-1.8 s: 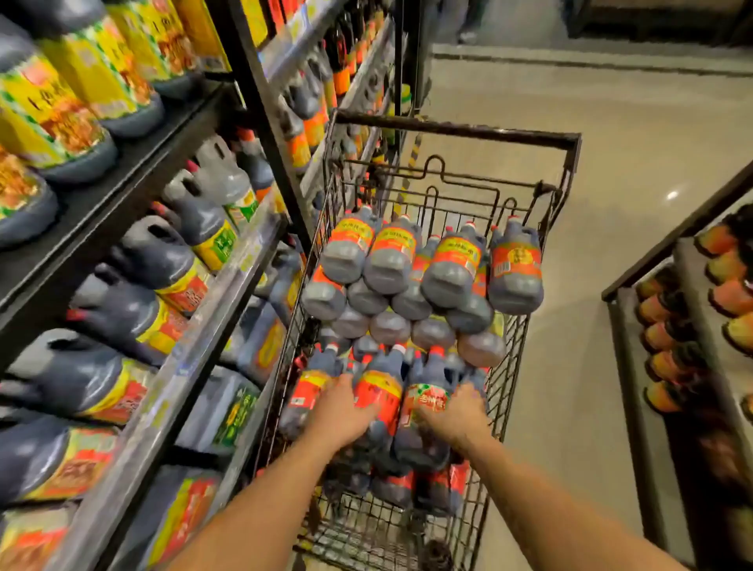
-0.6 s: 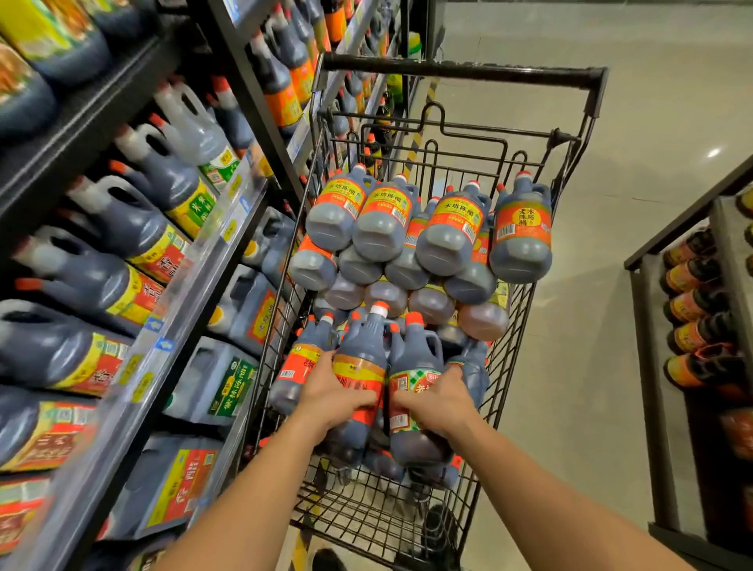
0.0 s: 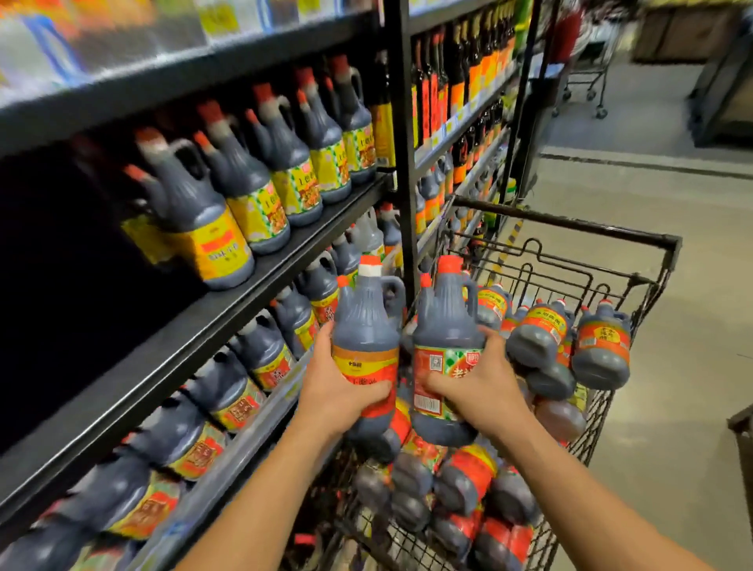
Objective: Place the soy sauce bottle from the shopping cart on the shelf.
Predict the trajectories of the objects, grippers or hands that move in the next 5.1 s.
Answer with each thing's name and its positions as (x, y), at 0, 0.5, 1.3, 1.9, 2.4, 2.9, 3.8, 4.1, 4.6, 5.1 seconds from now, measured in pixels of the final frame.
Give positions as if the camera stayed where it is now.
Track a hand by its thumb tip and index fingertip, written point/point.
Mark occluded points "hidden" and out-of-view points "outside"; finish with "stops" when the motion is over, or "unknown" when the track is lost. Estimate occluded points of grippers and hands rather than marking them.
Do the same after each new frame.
soy sauce bottle with red and yellow label: (367, 357) (37, 362) outside outside outside outside hidden hidden hidden hidden
soy sauce bottle with green checkered label: (447, 357) (255, 313) (52, 315) (71, 284) (68, 276) stops
soy sauce bottle with green checkered label: (418, 459) (418, 459) (418, 459) (418, 459) (418, 459) (418, 459) (418, 459) (418, 459) (427, 439) (429, 445)
left hand: (387, 388)/(346, 322) (168, 382)/(97, 314) (10, 374)/outside (24, 335)/outside (34, 321)/outside (24, 343)/outside (351, 351)/(325, 308) (414, 388)/(393, 352) (439, 440)/(420, 409) (434, 465)/(427, 404)
right hand: (421, 374)/(467, 329) (216, 363)/(271, 271) (10, 354)/(69, 261) (43, 318)/(89, 236) (46, 305)/(89, 230) (51, 306)/(98, 241) (427, 344)/(455, 321) (487, 405)/(509, 398) (466, 455)/(503, 448) (445, 441)/(506, 460)

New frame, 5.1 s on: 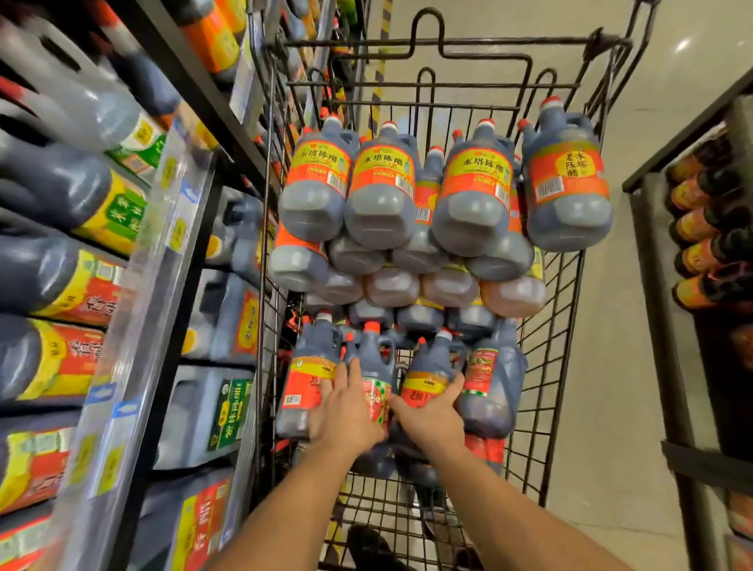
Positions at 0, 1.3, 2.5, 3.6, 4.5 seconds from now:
soy sauce bottle with green checkered label: (371, 389) (402, 389) hidden hidden hidden
soy sauce bottle with red and yellow label: (426, 386) (481, 376) outside outside outside
left hand: (385, 424)/(350, 349) (416, 431)/(379, 362) unknown
right hand: (389, 391)/(466, 373) (458, 429)/(499, 366) unknown

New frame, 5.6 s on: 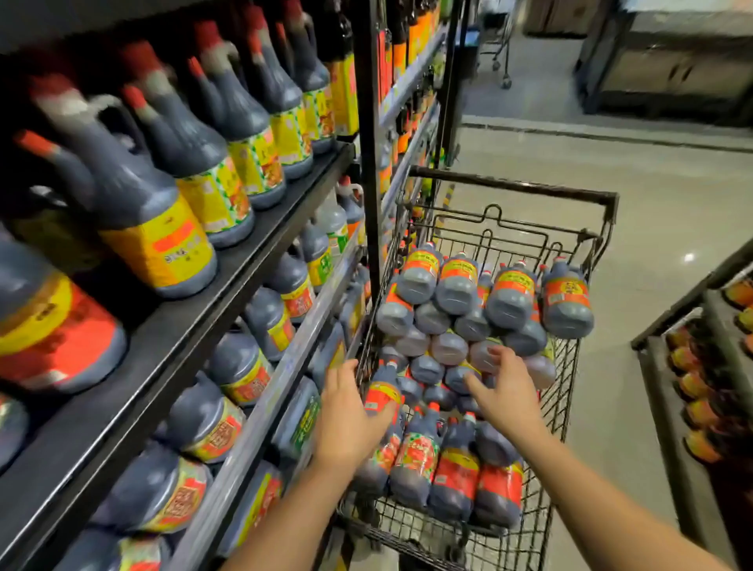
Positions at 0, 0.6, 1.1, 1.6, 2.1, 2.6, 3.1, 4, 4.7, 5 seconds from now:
soy sauce bottle with red and yellow label: (381, 400) (389, 390) (383, 395) (401, 410) (381, 422) (289, 475) outside hidden outside outside
soy sauce bottle with green checkered label: (497, 441) (505, 423) (505, 426) (502, 431) (480, 438) (405, 477) outside outside outside outside
left hand: (392, 396)/(354, 359) (414, 404)/(389, 376) (391, 411)/(378, 369) (416, 439)/(383, 387) (408, 445)/(356, 391) (335, 512)/(259, 421) outside unknown
right hand: (463, 374)/(483, 356) (486, 413)/(533, 416) (485, 413)/(537, 422) (482, 422)/(531, 429) (457, 431)/(494, 426) (381, 501)/(424, 397) outside/(60, 548) outside outside outside

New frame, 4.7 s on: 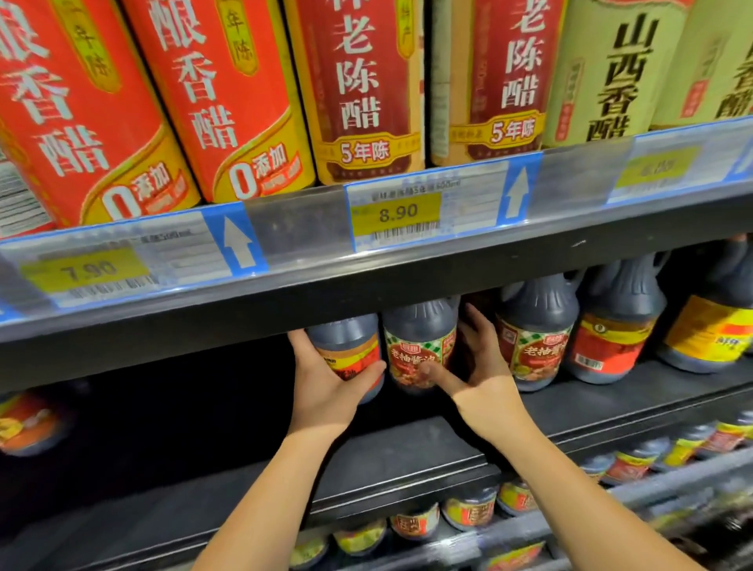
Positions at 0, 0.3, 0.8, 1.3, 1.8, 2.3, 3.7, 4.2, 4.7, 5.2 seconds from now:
soy sauce bottle with red and yellow label: (348, 351) (357, 337) stops
soy sauce bottle with green checkered label: (420, 344) (423, 329) (425, 322) stops
left hand: (382, 366)/(325, 307) (395, 350)/(328, 296) (387, 355)/(322, 296) (390, 365)/(313, 306) (655, 502)/(613, 419) outside outside outside outside outside
right hand: (420, 368)/(457, 307) (430, 343)/(453, 303) (446, 332)/(459, 315) (443, 354)/(455, 327) outside outside outside outside outside outside

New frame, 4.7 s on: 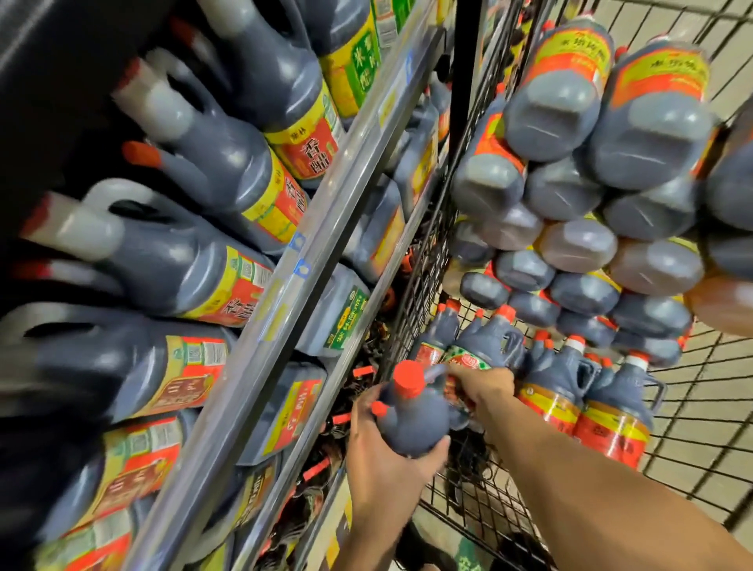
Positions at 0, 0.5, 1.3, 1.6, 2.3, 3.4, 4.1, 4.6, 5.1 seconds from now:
soy sauce bottle with green checkered label: (413, 414) (375, 434) hidden hidden hidden hidden hidden hidden hidden
soy sauce bottle with green checkered label: (475, 359) (494, 358) hidden hidden hidden hidden hidden hidden hidden
left hand: (452, 444)/(395, 389) (433, 481)/(368, 436) unknown
right hand: (431, 361)/(482, 378) (456, 388)/(485, 366) unknown

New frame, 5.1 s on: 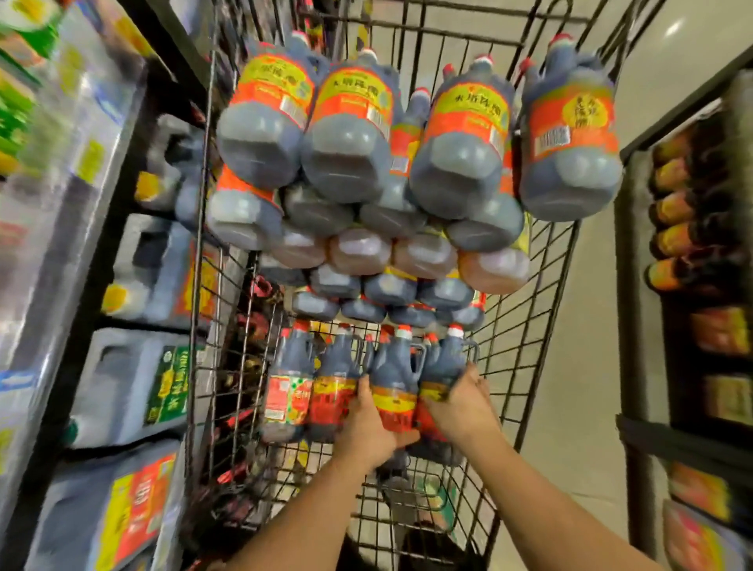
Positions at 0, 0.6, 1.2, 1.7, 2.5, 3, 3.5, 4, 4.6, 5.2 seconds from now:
soy sauce bottle with red and yellow label: (394, 389) (349, 412) (296, 429) (169, 530) hidden hidden hidden hidden hidden hidden
soy sauce bottle with red and yellow label: (442, 394) (443, 382) (431, 392) (363, 448) hidden hidden hidden hidden hidden hidden
left hand: (427, 440)/(371, 368) (371, 448)/(340, 403) (327, 460)/(291, 418) (252, 553)/(159, 472) unknown
right hand: (422, 391)/(454, 368) (408, 393)/(480, 369) (404, 406)/(468, 375) (318, 468)/(387, 389) unknown

